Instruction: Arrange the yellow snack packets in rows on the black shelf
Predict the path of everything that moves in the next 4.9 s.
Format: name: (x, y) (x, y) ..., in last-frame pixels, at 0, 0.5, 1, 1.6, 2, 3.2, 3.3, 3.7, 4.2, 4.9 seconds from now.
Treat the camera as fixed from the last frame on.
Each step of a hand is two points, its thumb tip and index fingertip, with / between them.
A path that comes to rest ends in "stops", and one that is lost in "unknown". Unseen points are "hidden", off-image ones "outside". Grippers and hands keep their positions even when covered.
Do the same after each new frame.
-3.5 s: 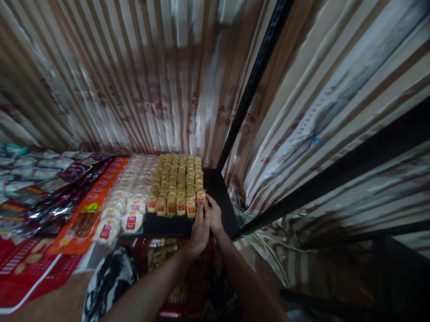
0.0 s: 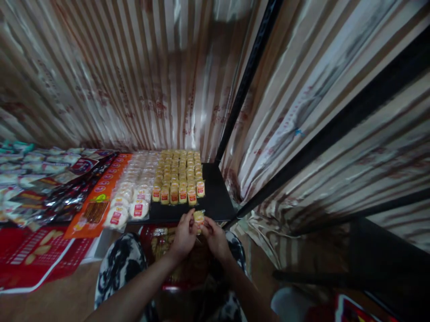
yellow snack packet: (199, 219) (205, 196) (202, 195) stops
yellow snack packet: hidden hidden hidden hidden hidden hidden hidden (178, 251) (198, 221) (213, 162)
left hand: (194, 224)/(195, 210) (195, 216)/(199, 203) (193, 216)/(196, 202) (193, 216)/(198, 201) (190, 222)/(198, 210) (179, 251)/(175, 257) (178, 250)/(174, 256) (174, 243)/(175, 237) (197, 213)/(200, 210) (211, 166)/(213, 158)
right hand: (201, 226)/(199, 217) (207, 199)/(207, 195) (203, 198)/(205, 191) (202, 198)/(203, 192) (202, 198)/(206, 190) (179, 259)/(176, 259) (177, 263)/(175, 260) (182, 251)/(180, 247) (199, 222)/(198, 216) (214, 164)/(214, 162)

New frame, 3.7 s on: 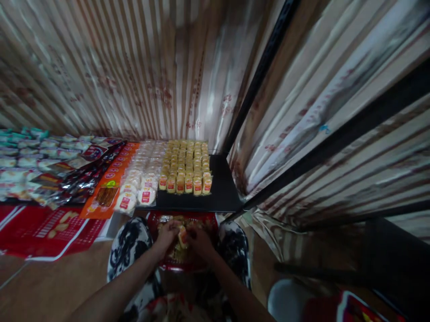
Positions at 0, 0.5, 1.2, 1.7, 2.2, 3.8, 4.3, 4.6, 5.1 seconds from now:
yellow snack packet: (183, 237) (203, 211) (221, 156) (215, 153) (212, 151) stops
left hand: (179, 229)/(180, 225) (204, 203)/(206, 200) (219, 158)/(221, 149) (217, 158)/(214, 152) (214, 158)/(212, 153) (191, 239)/(198, 232) unknown
right hand: (187, 237)/(185, 234) (205, 212)/(204, 206) (222, 156)/(222, 153) (218, 152)/(220, 151) (214, 152)/(215, 153) (194, 229)/(189, 223) unknown

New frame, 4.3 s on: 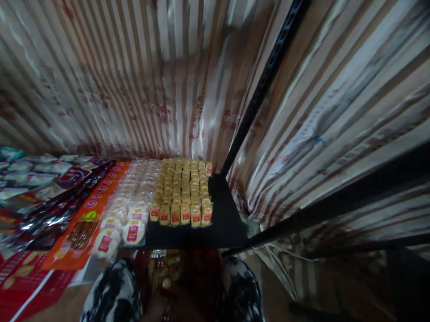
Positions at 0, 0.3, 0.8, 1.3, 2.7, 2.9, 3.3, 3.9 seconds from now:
yellow snack packet: hidden hidden (176, 289) (199, 257) (215, 179) (213, 177) (211, 173) (211, 172)

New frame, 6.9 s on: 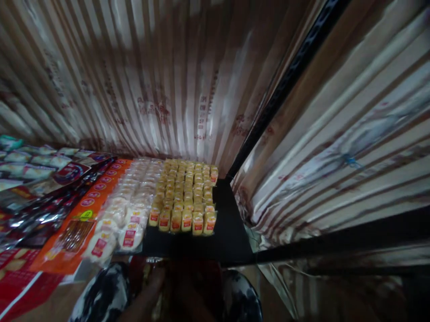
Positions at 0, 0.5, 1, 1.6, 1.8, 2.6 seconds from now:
yellow snack packet: hidden hidden hidden (199, 270) (208, 265) (233, 198)

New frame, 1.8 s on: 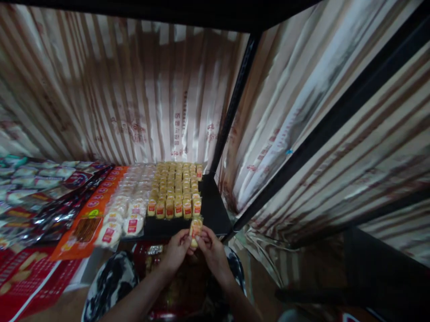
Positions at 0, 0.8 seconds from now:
yellow snack packet: (196, 232) (213, 185)
left hand: (196, 235)/(196, 234) (211, 206)/(211, 195)
right hand: (198, 237)/(198, 227) (214, 188)/(215, 183)

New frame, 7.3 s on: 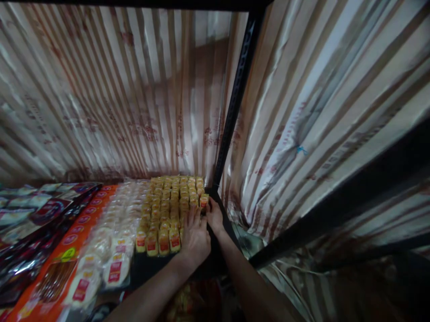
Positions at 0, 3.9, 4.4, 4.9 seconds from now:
yellow snack packet: hidden outside outside (213, 283)
left hand: (206, 235)/(207, 217) outside unknown
right hand: (208, 204)/(208, 197) (185, 311)/(186, 301) outside/(196, 299) (213, 300)/(218, 275)

